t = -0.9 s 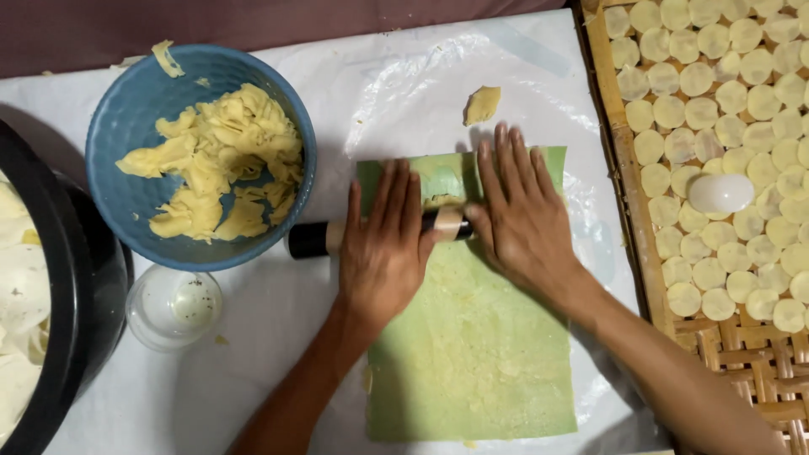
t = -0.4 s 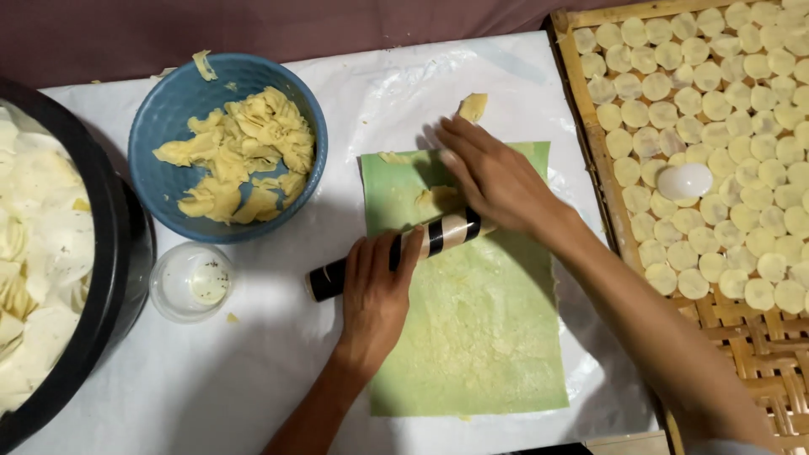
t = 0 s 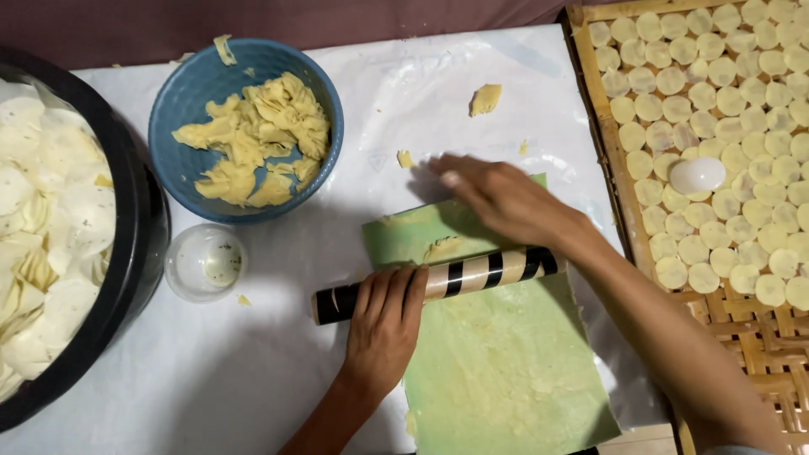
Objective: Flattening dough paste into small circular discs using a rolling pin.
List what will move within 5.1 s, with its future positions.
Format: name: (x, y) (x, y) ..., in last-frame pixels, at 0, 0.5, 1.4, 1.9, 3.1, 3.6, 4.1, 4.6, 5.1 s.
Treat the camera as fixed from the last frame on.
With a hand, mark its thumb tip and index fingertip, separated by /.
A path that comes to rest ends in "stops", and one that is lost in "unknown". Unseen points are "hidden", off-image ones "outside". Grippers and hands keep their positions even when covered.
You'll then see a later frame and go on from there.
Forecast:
wooden rolling pin with black stripes: (439, 282) (436, 260) (434, 257) (431, 230) (429, 188) (441, 213) (447, 203) (456, 198) (453, 238)
green plastic sheet with flattened dough: (489, 331) (474, 310) stops
left hand: (408, 287)/(424, 268) (426, 277)/(414, 240) (431, 285)/(411, 237) (415, 246)/(411, 214) (419, 207)/(409, 159) (432, 219)/(415, 181) (445, 201)/(413, 150) (447, 183)/(419, 131) (418, 272)/(419, 239)
right hand: (445, 179)/(429, 164) (470, 272)/(470, 224) (465, 258)/(467, 203) (441, 246)/(446, 195) (448, 169)/(451, 134) (457, 215)/(460, 166) (460, 186)/(467, 132) (449, 181)/(458, 175) (474, 249)/(475, 206)

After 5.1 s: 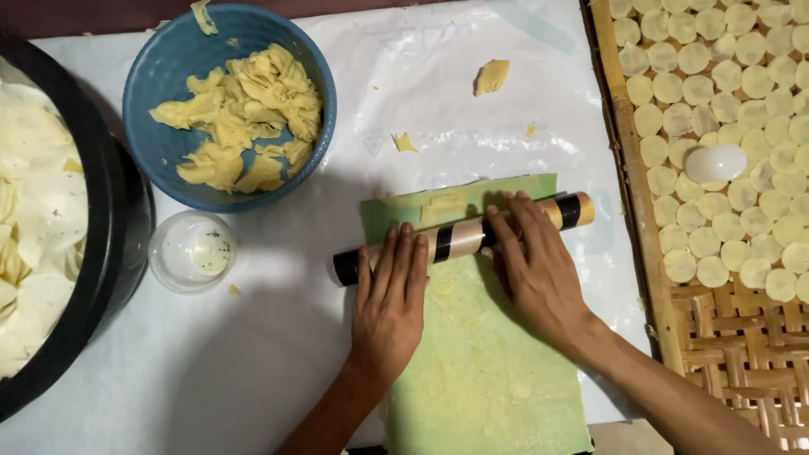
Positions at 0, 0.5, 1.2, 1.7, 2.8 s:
wooden rolling pin with black stripes: (463, 238) (458, 184) (453, 148) (461, 129) (460, 125)
thin strip of yellow dough: hidden hidden (452, 173) (447, 179) (501, 139)
left hand: (423, 273)/(426, 239) (431, 157)/(404, 107) (421, 167)/(411, 135) (425, 140)/(408, 128) (416, 132)/(411, 127)
right hand: (485, 249)/(489, 203) (458, 141)/(460, 98) (508, 27)/(492, 31) (448, 178)/(455, 167) (514, 119)/(513, 120)

